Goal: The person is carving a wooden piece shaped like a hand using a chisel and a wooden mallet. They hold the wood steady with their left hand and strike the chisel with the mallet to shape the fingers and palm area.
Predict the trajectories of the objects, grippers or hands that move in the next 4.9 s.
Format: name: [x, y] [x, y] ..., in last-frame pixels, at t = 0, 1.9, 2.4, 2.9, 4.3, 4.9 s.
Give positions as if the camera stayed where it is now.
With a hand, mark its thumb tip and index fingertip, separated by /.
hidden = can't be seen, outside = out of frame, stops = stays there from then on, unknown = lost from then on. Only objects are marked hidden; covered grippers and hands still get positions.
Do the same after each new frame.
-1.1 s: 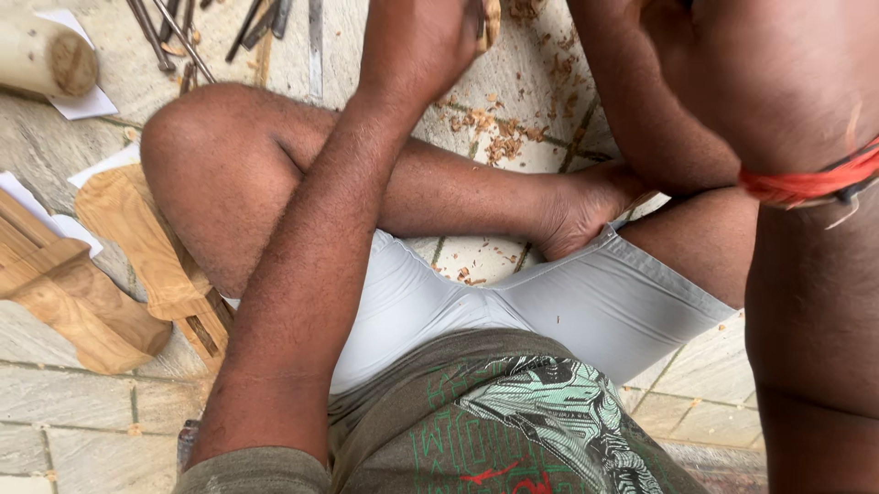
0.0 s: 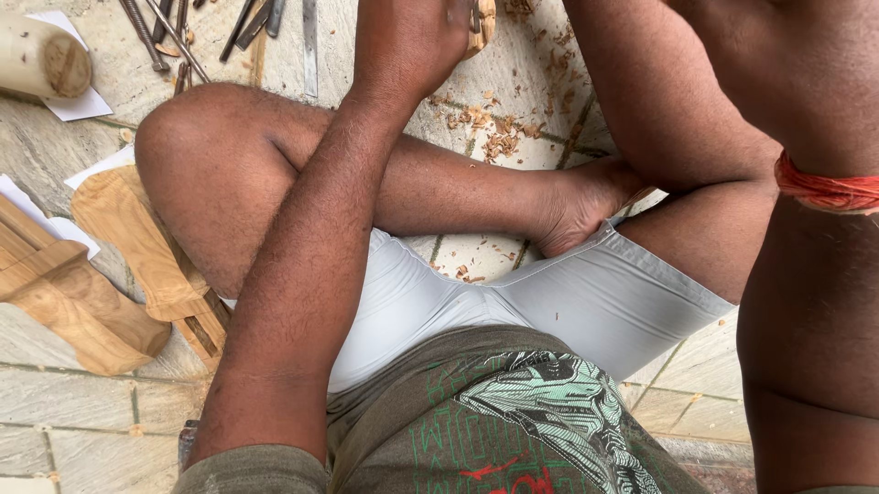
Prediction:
dark wooden mallet stick: hidden outside [647, 3] [714, 5] [659, 25] [742, 77]
thin metal chisel: [475, 16] [471, 17] [467, 17] [467, 20] [465, 7] [420, 22]
left hand: outside outside outside [455, 5]/[450, 1] [457, 11]/[452, 0] [447, 21]/[441, 12]
right hand: [661, 11]/[668, 10] [667, 0]/[673, 16] [665, 3]/[659, 2] [664, 15]/[665, 6] [658, 70]/[689, 26] [755, 38]/[738, 11]

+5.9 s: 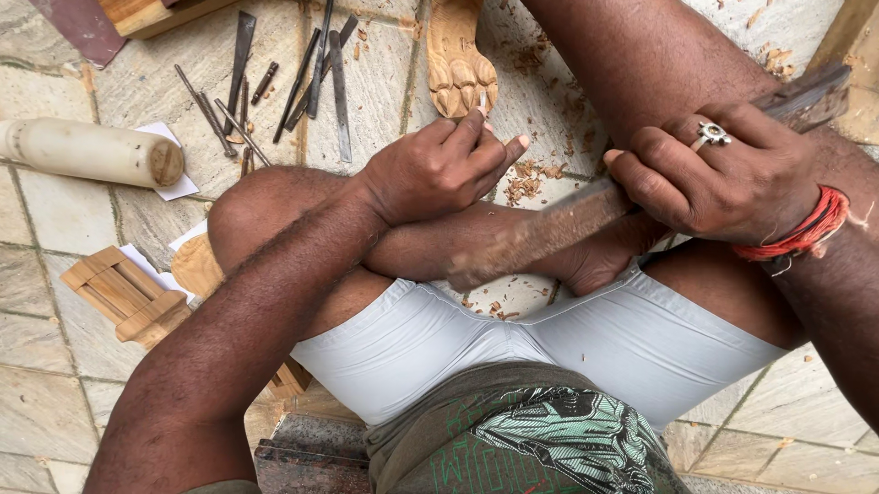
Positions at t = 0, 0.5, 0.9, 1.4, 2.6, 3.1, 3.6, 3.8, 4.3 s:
dark wooden mallet stick: [646, 178] [652, 188] [644, 186] [639, 179] [631, 196] [623, 175] [624, 173] [625, 188] [632, 193]
thin metal chisel: [485, 144] [493, 151] [494, 149] [491, 151] [490, 151] [488, 145] [490, 146] [469, 113] [492, 161]
left hand: [491, 157]/[519, 138] [500, 159]/[497, 144] [499, 164]/[499, 144] [503, 167]/[500, 142] [503, 162]/[500, 142] [497, 158]/[507, 143] [487, 141]/[509, 132] [485, 117]/[498, 110] [499, 165]/[509, 141]
right hand: [631, 159]/[614, 139] [621, 169]/[638, 154] [612, 171]/[644, 157] [620, 158]/[645, 151] [617, 166]/[641, 161] [630, 151]/[654, 156] [636, 151]/[650, 150] [624, 158]/[653, 156] [624, 159]/[647, 160]

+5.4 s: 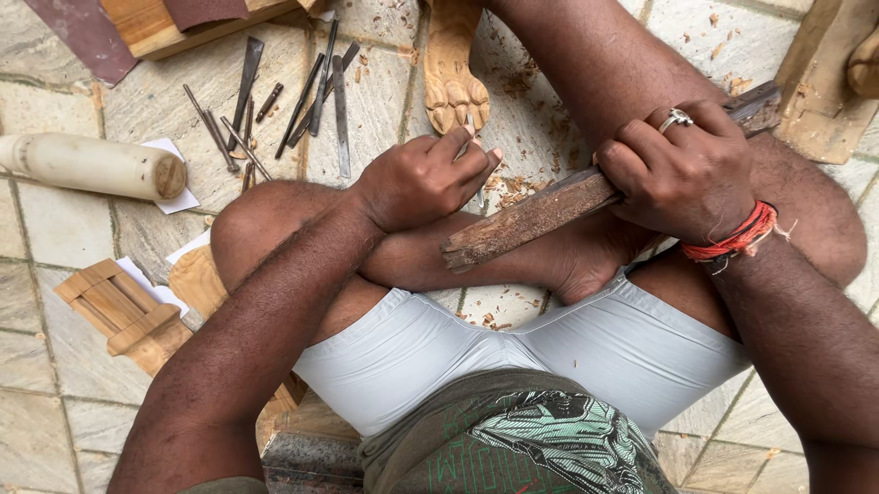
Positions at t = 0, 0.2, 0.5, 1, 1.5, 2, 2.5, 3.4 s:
dark wooden mallet stick: [607, 181] [610, 185] [607, 184] [601, 194] [602, 187] [606, 175] [617, 183] [628, 178]
thin metal chisel: [475, 162] [476, 163] [477, 162] [477, 155] [477, 149] [433, 108] [484, 143] [484, 156]
left hand: [483, 170]/[480, 152] [486, 173]/[485, 151] [484, 175]/[490, 154] [479, 169]/[478, 150] [473, 152]/[497, 143] [465, 91]/[477, 79] [488, 135]/[504, 121] [481, 156]/[504, 140]
right hand: [617, 152]/[619, 155] [615, 157]/[621, 160] [608, 162]/[624, 160] [611, 158]/[631, 167] [613, 157]/[636, 157] [613, 148]/[638, 146] [612, 145]/[643, 148] [628, 148]/[649, 151]

